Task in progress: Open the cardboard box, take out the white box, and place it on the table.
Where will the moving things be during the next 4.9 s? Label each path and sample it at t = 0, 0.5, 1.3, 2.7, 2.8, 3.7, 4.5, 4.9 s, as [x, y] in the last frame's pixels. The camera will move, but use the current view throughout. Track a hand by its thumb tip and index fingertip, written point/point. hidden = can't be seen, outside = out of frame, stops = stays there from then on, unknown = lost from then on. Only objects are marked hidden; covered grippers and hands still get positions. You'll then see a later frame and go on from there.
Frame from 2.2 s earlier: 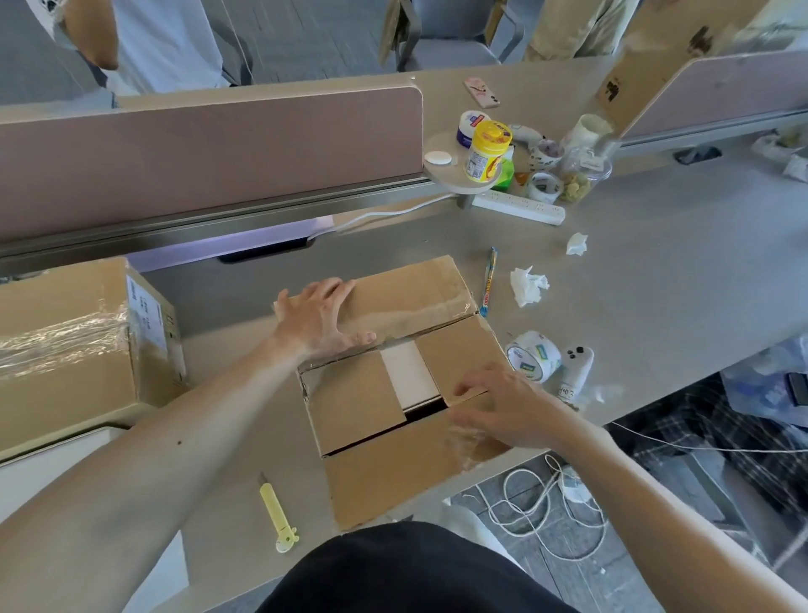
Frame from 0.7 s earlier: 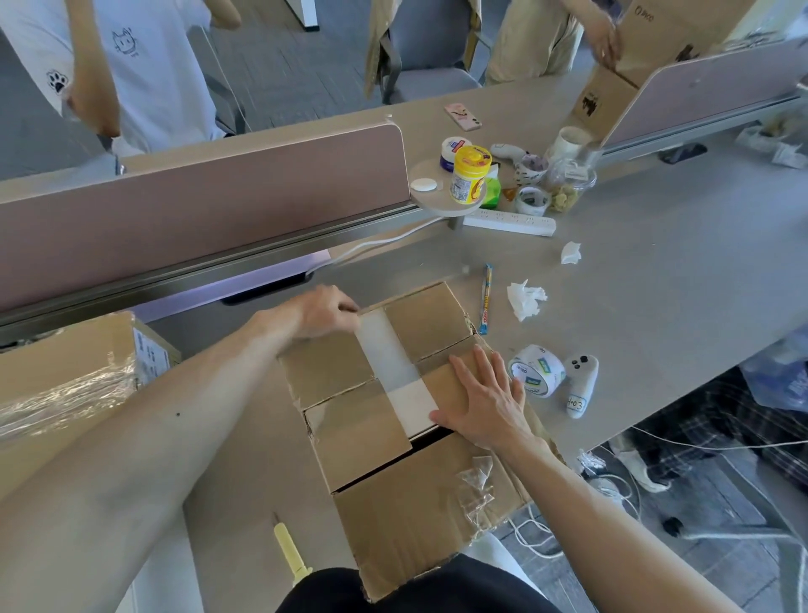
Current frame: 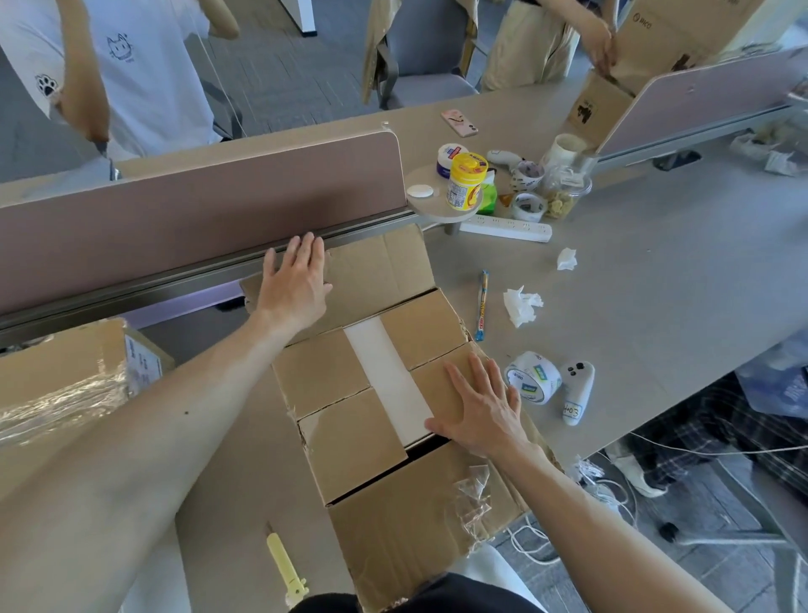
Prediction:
brown cardboard box: [398, 407] [404, 399] [420, 394] [418, 406] [419, 405] [437, 424] stops
white box: [390, 379] [390, 379] [390, 379] [390, 379] [390, 379] [395, 379] [393, 366] [387, 347]
left hand: [328, 283]/[315, 241] [383, 373]/[338, 320] [381, 387]/[363, 365] [304, 420]/[293, 394] [302, 423]/[294, 397] [366, 395]/[310, 380] [366, 376]/[305, 349] [363, 352]/[295, 332]
right hand: [425, 419]/[449, 359] [414, 406]/[439, 353] [408, 362]/[399, 357] [481, 342]/[469, 328] [483, 341]/[471, 331] [442, 365]/[445, 330] [442, 350]/[448, 307] [441, 325]/[449, 275]

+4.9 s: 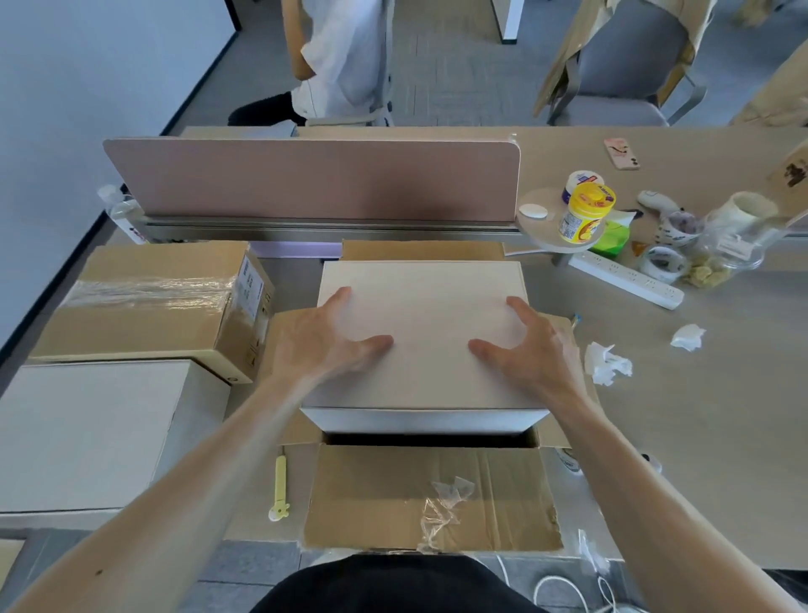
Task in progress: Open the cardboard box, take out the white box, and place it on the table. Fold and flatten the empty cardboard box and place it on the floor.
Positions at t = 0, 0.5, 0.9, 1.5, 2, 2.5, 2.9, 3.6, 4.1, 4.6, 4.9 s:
brown cardboard box: [427, 442] [427, 442] [427, 442] [427, 442] [427, 442] [427, 442] [427, 442] [425, 381] stops
white box: [425, 341] [330, 314] [188, 370] [104, 406] [114, 391] [75, 409] stops
left hand: [391, 332]/[348, 294] [279, 316]/[218, 268] [64, 387]/[7, 339] outside outside [184, 382]/[185, 333] [318, 371]/[306, 334] [329, 368]/[302, 341] [298, 342]/[275, 317] [362, 330]/[358, 306] [341, 383]/[332, 356]
right hand: [474, 338]/[507, 296] [381, 304]/[417, 249] [183, 364]/[233, 302] [25, 425]/[94, 360] [36, 406]/[85, 356] [215, 369]/[229, 335] [401, 349]/[412, 326] [525, 354]/[554, 336] [555, 347]/[578, 338] [494, 339]/[490, 328] [518, 403]/[524, 382]

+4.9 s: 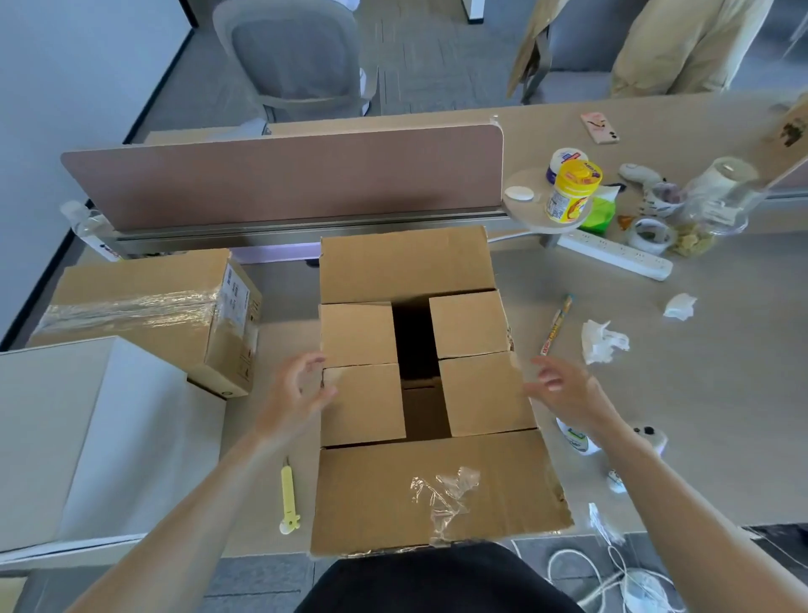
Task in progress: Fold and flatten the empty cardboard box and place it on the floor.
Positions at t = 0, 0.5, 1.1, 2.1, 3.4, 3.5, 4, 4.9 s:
brown cardboard box: [423, 379] [423, 380] [421, 325] [424, 369] [408, 380] [412, 389] [407, 404] [407, 404]
yellow utility knife: [288, 495] [288, 495] [288, 495] [288, 495] [288, 495] [288, 495] [288, 495] [279, 463]
left hand: [341, 388]/[329, 361] [345, 412]/[336, 394] [322, 352]/[304, 296] [325, 313]/[334, 316] [320, 329]/[302, 302] [328, 340]/[308, 314] [298, 388]/[295, 381] [287, 457]/[281, 458]
right hand: [522, 390]/[526, 368] [512, 401]/[506, 404] [543, 331]/[526, 278] [507, 308]/[512, 283] [497, 325]/[498, 293] [500, 335]/[499, 303] [477, 354]/[469, 325] [369, 386]/[371, 357]

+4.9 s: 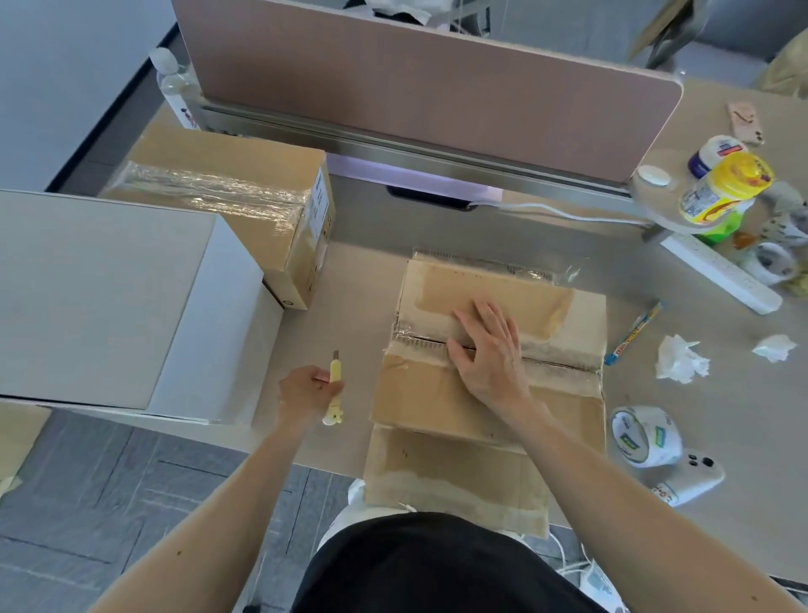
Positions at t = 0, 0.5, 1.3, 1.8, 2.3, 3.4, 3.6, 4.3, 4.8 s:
brown cardboard box: [492, 373] [492, 373] [481, 366] [481, 364] [482, 366] [498, 372] [496, 373] [520, 375] [531, 376]
yellow utility knife: [335, 387] [402, 331] [439, 331] [417, 334] [413, 331] [589, 369] [587, 369] [625, 378] [653, 384]
left hand: [342, 383]/[336, 382] [406, 328]/[398, 317] [413, 352]/[414, 303] [413, 355]/[414, 297] [414, 355]/[414, 296] [424, 357]/[420, 301] [425, 351]/[438, 288] [563, 402]/[554, 315] [562, 402]/[555, 312]
right hand: [451, 340]/[457, 310] [414, 320]/[403, 332] [439, 334]/[439, 339] [413, 335]/[411, 336] [419, 329]/[423, 342] [605, 365]/[602, 374] [604, 367]/[592, 372] [632, 371]/[620, 371] [651, 383]/[646, 389]

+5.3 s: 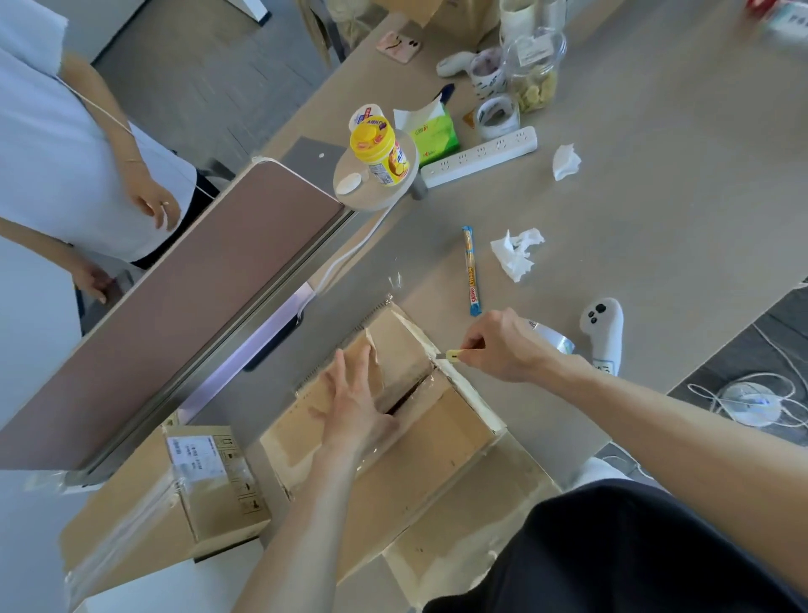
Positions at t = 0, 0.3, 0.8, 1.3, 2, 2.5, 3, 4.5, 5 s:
brown cardboard box: [394, 436] [396, 438] [396, 442] [396, 445] [395, 445] [385, 456] [352, 479] [358, 464] [362, 464]
yellow utility knife: [458, 354] [455, 344] [446, 354] [452, 368] [477, 390] [470, 380] [329, 462] [272, 518] [271, 523]
left hand: [393, 418]/[368, 347] [380, 417]/[364, 345] [379, 416]/[365, 344] [382, 415]/[363, 344] [381, 417]/[366, 344] [387, 414]/[369, 373] [329, 464]/[349, 457] [277, 519]/[270, 549] [276, 528]/[269, 559]
right hand: [463, 349]/[471, 357] [465, 344]/[465, 358] [456, 355]/[456, 369] [459, 365]/[466, 382] [489, 388]/[497, 405] [467, 374]/[481, 397] [323, 448]/[333, 478] [315, 489]/[314, 441] [317, 481]/[311, 436]

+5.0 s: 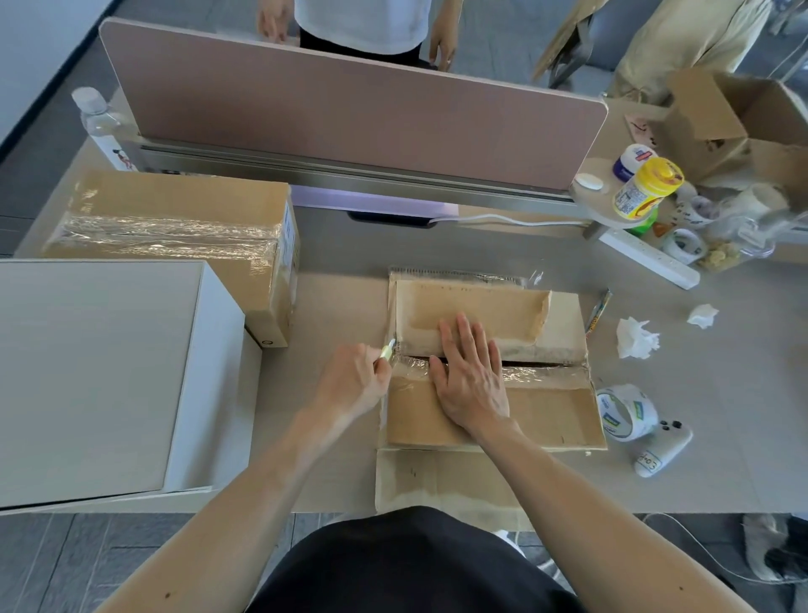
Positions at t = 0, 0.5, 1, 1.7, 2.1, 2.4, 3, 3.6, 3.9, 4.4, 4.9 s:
yellow utility knife: [385, 354] [382, 371] [380, 388] [382, 345] [386, 351] [384, 361] [378, 394] [327, 451] [327, 466] stops
left hand: [380, 361]/[364, 379] [376, 375]/[359, 396] [376, 393]/[354, 412] [376, 347]/[365, 369] [380, 351]/[370, 372] [380, 360]/[366, 380] [371, 394]/[346, 414] [330, 450]/[335, 455] [338, 470]/[322, 472] [407, 315]/[392, 314] [474, 337]/[486, 276]
right hand: [435, 357]/[446, 320] [435, 358]/[447, 320] [435, 358]/[448, 320] [435, 357]/[448, 319] [435, 358]/[448, 319] [435, 359]/[447, 319] [435, 358]/[448, 318] [435, 357]/[448, 318] [437, 357]/[448, 318] [475, 360]/[479, 340] [498, 374]/[508, 346]

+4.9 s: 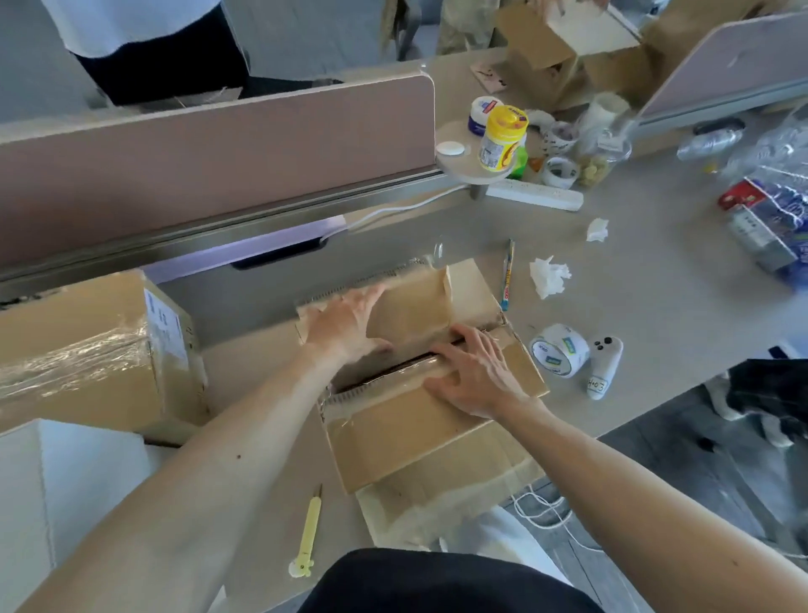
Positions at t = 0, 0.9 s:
brown cardboard box: [417, 379] [439, 372]
left hand: [394, 349]/[383, 285] [399, 330]/[386, 262]
right hand: [426, 379]/[427, 345] [536, 380]/[549, 405]

